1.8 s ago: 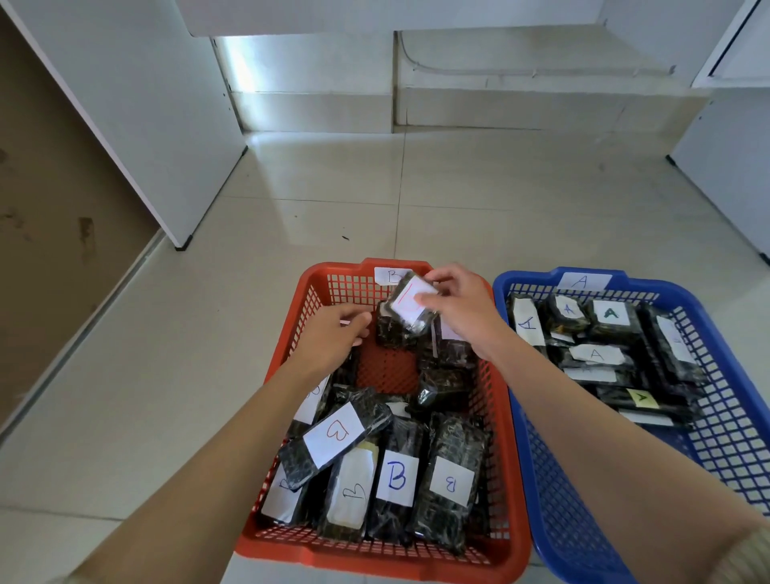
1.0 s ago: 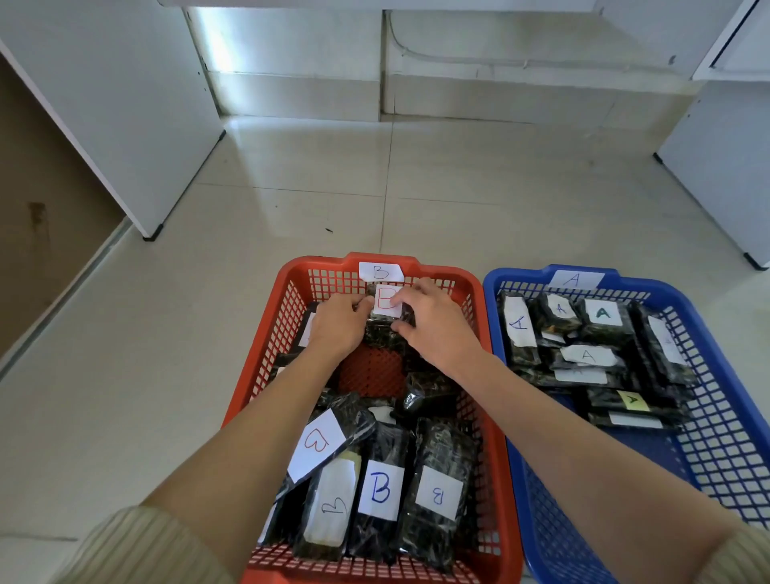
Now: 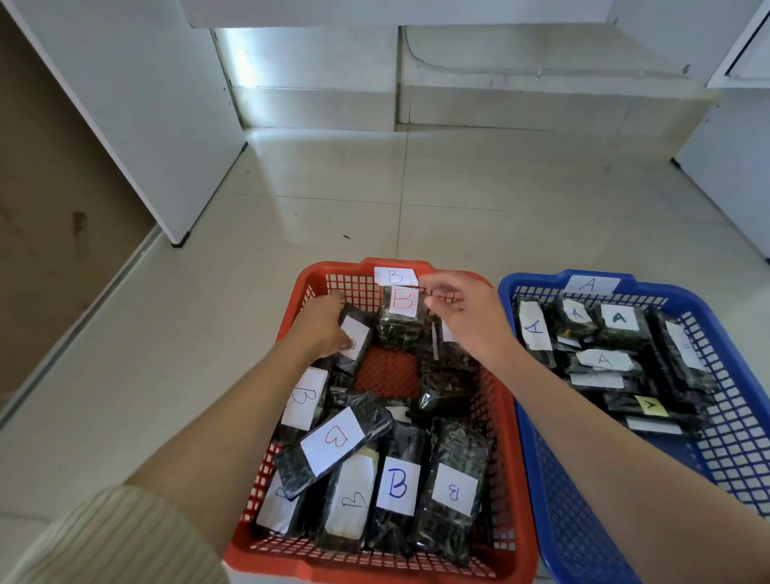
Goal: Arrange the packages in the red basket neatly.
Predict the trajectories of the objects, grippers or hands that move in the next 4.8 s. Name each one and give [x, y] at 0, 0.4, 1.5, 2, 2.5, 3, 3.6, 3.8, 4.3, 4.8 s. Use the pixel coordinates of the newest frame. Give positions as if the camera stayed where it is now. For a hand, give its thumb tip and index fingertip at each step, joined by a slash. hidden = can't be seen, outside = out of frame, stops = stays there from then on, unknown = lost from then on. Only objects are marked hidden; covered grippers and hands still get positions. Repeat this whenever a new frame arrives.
flat black package with B label: [353, 337] [384, 309] [399, 305] [456, 333] [449, 338] [435, 341] [435, 341] hidden hidden hidden
black wrapped package with blue B label: [450, 340] [450, 340] [493, 296] [541, 279] [526, 290] [512, 297] [454, 327] [444, 329] [448, 321] [452, 325]
chunky dark olive package: [443, 391] [443, 391] [443, 391] [443, 391] [443, 391] [443, 389] [364, 323] [367, 318] [363, 315] [335, 299]
left hand: [352, 342]/[345, 299] [375, 282]/[371, 279] [385, 293]/[388, 283] [457, 328]/[456, 311] [452, 361]/[448, 328] [449, 403]/[434, 357] [376, 334]/[358, 311] [379, 327]/[362, 305] [375, 321]/[354, 303] [344, 303]/[320, 284]
right hand: [429, 295]/[419, 276] [472, 327]/[479, 290] [483, 282]/[504, 281] [531, 271]/[547, 245] [518, 282]/[535, 256] [501, 287]/[512, 272] [451, 322]/[454, 282] [422, 351]/[445, 307] [421, 339]/[435, 300] [407, 324]/[378, 297]

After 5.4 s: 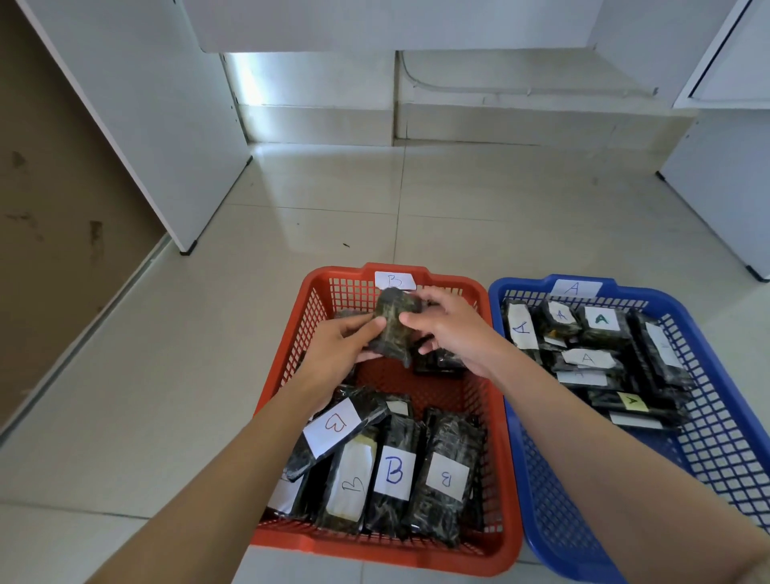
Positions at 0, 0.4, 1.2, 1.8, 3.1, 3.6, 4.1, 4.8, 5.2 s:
chunky dark olive package: [396, 323] [461, 296] [453, 306] [455, 307] hidden [458, 312] stops
black package with long white B label: [315, 390] [315, 390] [315, 390] [315, 390] [410, 315] [378, 327] [326, 341] [326, 334] [323, 332]
long black package with red B label: [332, 427] [332, 427] [332, 427] [332, 427] [323, 416] [297, 317] [289, 328] [289, 329] [303, 330]
left hand: [382, 322]/[391, 315] [381, 326]/[377, 304] [413, 326]/[408, 302] [402, 325]/[405, 300] [356, 409]/[343, 387] [299, 295]/[296, 295] [292, 302]/[293, 315] [291, 303]/[292, 317] [308, 308]/[307, 308]
right hand: [397, 315]/[400, 298] [462, 312]/[461, 280] [447, 337]/[438, 290] [449, 337]/[439, 291] [432, 293]/[432, 285] [394, 303]/[394, 286] [347, 325]/[343, 296] [332, 363]/[337, 319] [346, 306]/[341, 299]

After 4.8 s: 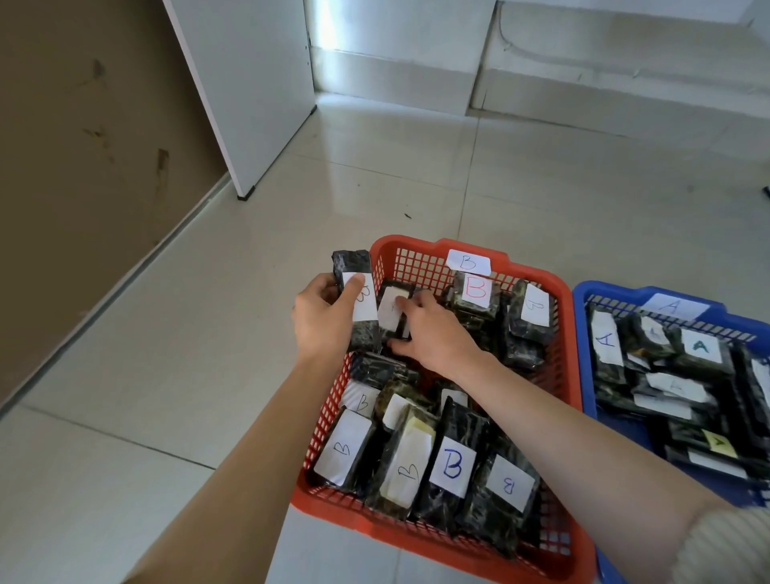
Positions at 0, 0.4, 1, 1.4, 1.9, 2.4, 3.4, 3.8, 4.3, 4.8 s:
long black package with red B label: [357, 299] [371, 303] [397, 303] [393, 303] [393, 319] stops
shiny black package with red B label: [383, 370] [383, 370] [383, 370] [383, 370] [380, 367] [453, 347] [493, 282] [485, 283] [485, 288] [460, 294]
small black package with white B label: [344, 448] [344, 448] [344, 448] [344, 448] [344, 448] [350, 457] [431, 299] stops
left hand: [361, 270]/[358, 286] [379, 279]/[376, 279] [357, 279]/[354, 266] [361, 284]/[357, 269] [372, 386]/[368, 369] [361, 481]/[364, 403] [425, 279]/[428, 262] [428, 325]/[426, 279] [414, 307]/[421, 280] [382, 291]/[370, 257]
right hand: [387, 340]/[396, 294] [415, 283]/[408, 274] [399, 316]/[398, 307] [378, 309]/[401, 302] [379, 374]/[390, 363] [453, 355]/[460, 325] [493, 283]/[511, 262] [483, 282]/[501, 262] [481, 291]/[500, 266] [445, 294]/[467, 275]

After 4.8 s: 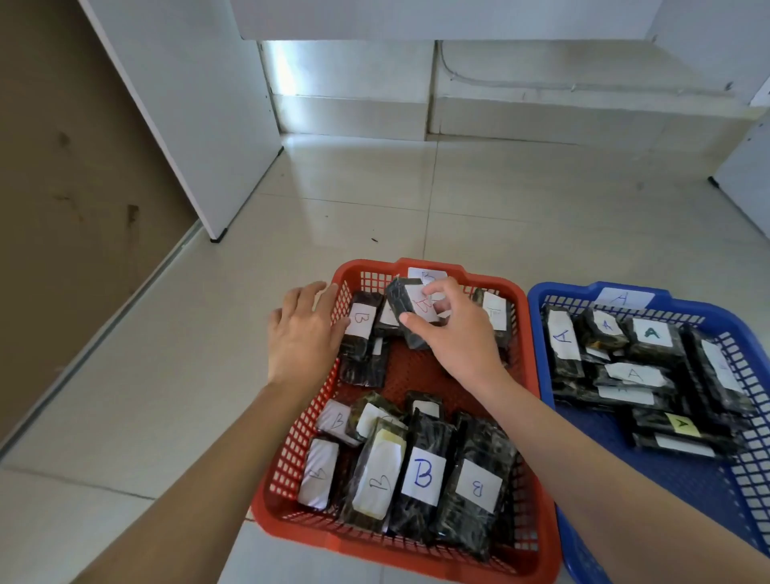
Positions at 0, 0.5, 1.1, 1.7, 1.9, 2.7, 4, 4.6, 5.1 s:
shiny black package with red B label: [415, 308] [364, 305] [354, 301] [359, 296] stops
small package covered by white B label: [338, 421] [338, 421] [338, 421] [338, 421] [349, 424] [400, 301] [393, 301] [399, 285] [401, 294]
short olive package with white B label: [375, 418] [375, 418] [375, 418] [382, 403] [413, 371] [436, 365] [423, 363] [423, 357] [448, 360]
left hand: [346, 314]/[332, 283] [321, 311]/[325, 293] [321, 312]/[323, 294] [332, 361]/[334, 352] [343, 418]/[358, 389] [394, 300]/[382, 275] [400, 322]/[398, 277] [414, 308]/[396, 263] [420, 307]/[395, 271]
right hand: [401, 310]/[421, 290] [338, 300]/[363, 284] [338, 323]/[356, 281] [372, 399]/[367, 380] [407, 356]/[408, 337] [435, 344]/[436, 324] [423, 342]/[421, 320] [425, 336]/[422, 314] [451, 338]/[449, 320]

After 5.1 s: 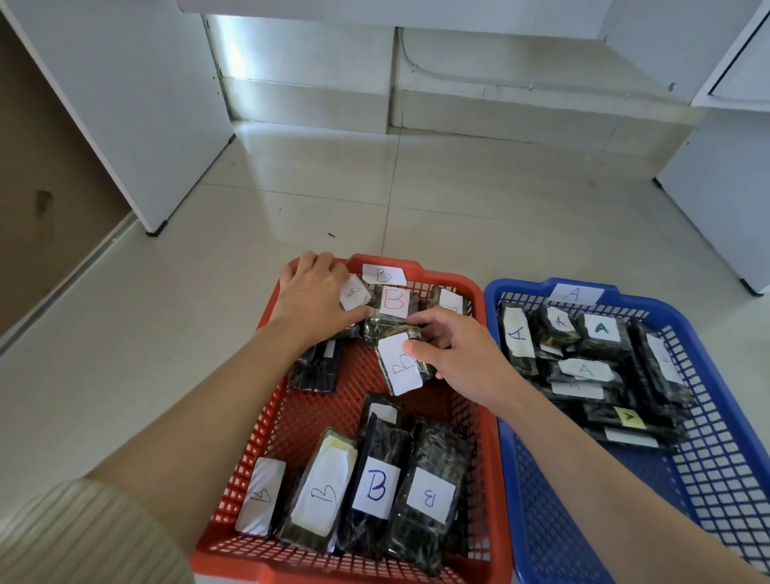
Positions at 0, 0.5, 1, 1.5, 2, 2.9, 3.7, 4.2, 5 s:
short olive package with white B label: [402, 361] [401, 366] [402, 370] [389, 352] [359, 361] [371, 355] [384, 350] [298, 425] [298, 425]
long yellowish package with B label: [321, 491] [321, 491] [321, 491] [321, 491] [321, 491] [321, 491] [302, 418] [258, 325] [369, 357]
left hand: [373, 306]/[348, 268] [362, 305]/[372, 270] [360, 307]/[364, 274] [298, 291]/[277, 264] [275, 316]/[272, 303] [274, 316]/[270, 304] [309, 385]/[305, 372] [232, 306]/[215, 301] [269, 331]/[266, 322]
right hand: [403, 339]/[402, 319] [402, 342]/[400, 321] [404, 347]/[400, 327] [387, 329]/[385, 310] [351, 379]/[353, 328] [379, 360]/[368, 347] [369, 358]/[387, 332] [316, 404]/[324, 384] [377, 370]/[370, 335]

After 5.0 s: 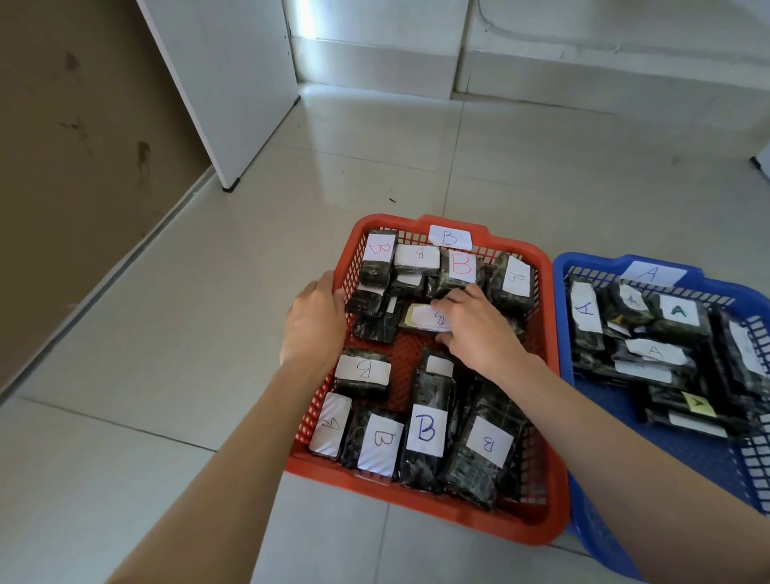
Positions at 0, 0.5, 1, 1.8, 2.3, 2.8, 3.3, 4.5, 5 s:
short black package with blue B label: [375, 443] [375, 443] [375, 443] [374, 445] [413, 313] [409, 308] [406, 305] [396, 302] [394, 302]
left hand: [341, 284]/[336, 276] [339, 285]/[336, 277] [339, 285]/[335, 276] [337, 283]/[336, 279] [334, 284]/[338, 280] [336, 284]/[336, 278] [340, 285]/[333, 267] [451, 323]/[458, 298] [451, 323]/[463, 296]
right hand: [436, 332]/[431, 298] [437, 328]/[442, 299] [438, 323]/[443, 293] [380, 447]/[387, 403] [418, 300]/[426, 292] [400, 329]/[421, 273] [407, 326]/[426, 272] [491, 337]/[493, 338] [485, 344]/[483, 326]

